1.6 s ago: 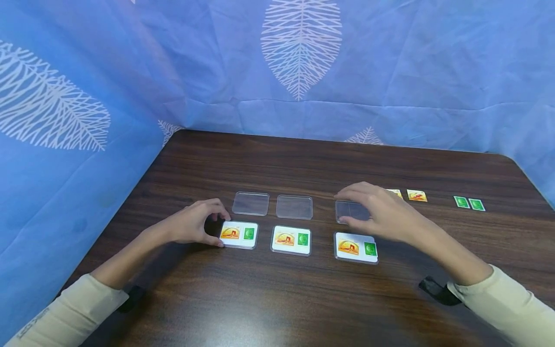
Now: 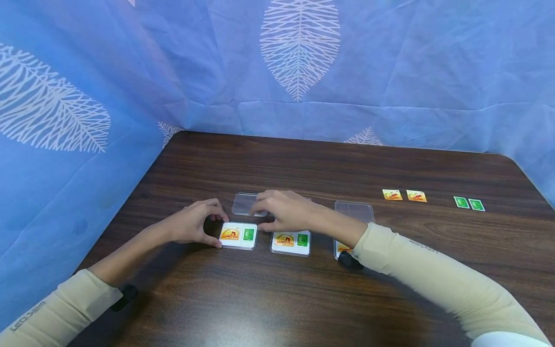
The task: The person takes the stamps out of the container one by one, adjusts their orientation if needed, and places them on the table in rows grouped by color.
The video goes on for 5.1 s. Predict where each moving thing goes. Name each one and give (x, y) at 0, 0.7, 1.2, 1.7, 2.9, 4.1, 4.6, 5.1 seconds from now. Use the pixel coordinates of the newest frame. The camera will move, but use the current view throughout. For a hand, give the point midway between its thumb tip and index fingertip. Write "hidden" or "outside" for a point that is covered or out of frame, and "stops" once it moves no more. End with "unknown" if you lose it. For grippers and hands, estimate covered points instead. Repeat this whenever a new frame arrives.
right hand: (260, 222) (240, 226) (238, 231) (236, 233) (234, 232) (241, 229) (238, 227) (235, 220)

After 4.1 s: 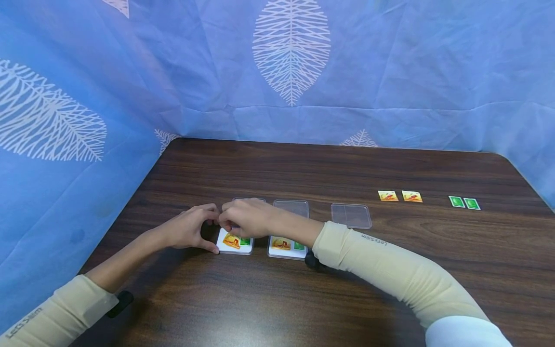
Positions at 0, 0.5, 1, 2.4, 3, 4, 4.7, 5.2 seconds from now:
orange stamp: (232, 241) (230, 238) (226, 231) (287, 214) (307, 207) (333, 199) (341, 194) (351, 194)
right hand: (237, 233) (234, 232) (231, 225) (288, 208) (307, 201) (334, 192) (342, 187) (351, 188)

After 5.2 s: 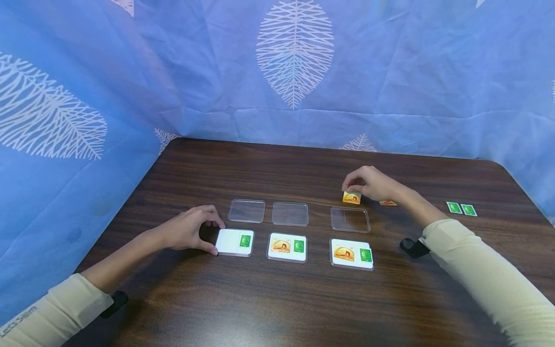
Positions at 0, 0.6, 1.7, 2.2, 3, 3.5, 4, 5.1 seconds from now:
orange stamp: (351, 198) (361, 198) stops
right hand: (351, 191) (361, 192) (365, 194) (364, 193) (355, 191) (339, 197) (326, 200) (291, 216)

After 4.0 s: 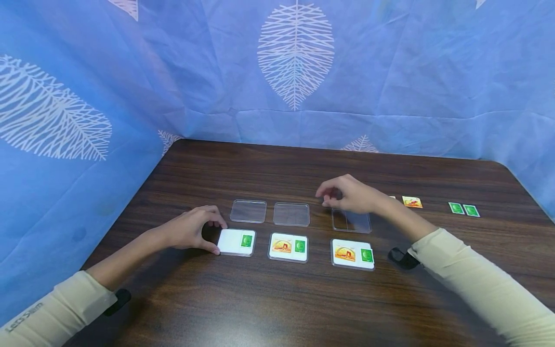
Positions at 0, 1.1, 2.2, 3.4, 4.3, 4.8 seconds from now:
right hand: (327, 200) (292, 217) (269, 228) (252, 239) (251, 244) (251, 244)

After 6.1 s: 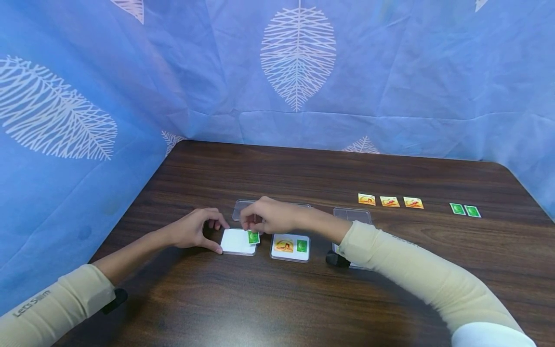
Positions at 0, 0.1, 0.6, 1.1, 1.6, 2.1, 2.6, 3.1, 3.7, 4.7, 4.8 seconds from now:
green stamp: (253, 237) (257, 235) (278, 229) (296, 224) (314, 221) (330, 216) (349, 213) (372, 211) (390, 212) (423, 209) (424, 209)
right hand: (255, 230) (257, 229) (281, 223) (300, 218) (317, 216) (332, 210) (351, 207) (374, 206) (394, 205) (430, 202) (432, 202)

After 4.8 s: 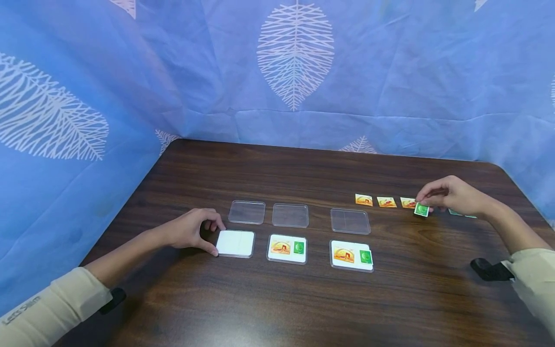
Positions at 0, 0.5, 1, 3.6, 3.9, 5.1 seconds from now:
green stamp: (421, 209) (430, 208) (441, 206) hidden (488, 214) (488, 214)
left hand: (228, 245) (228, 245) (228, 245) (228, 242) (236, 235) (279, 248)
right hand: (429, 202) (437, 200) (448, 198) unknown

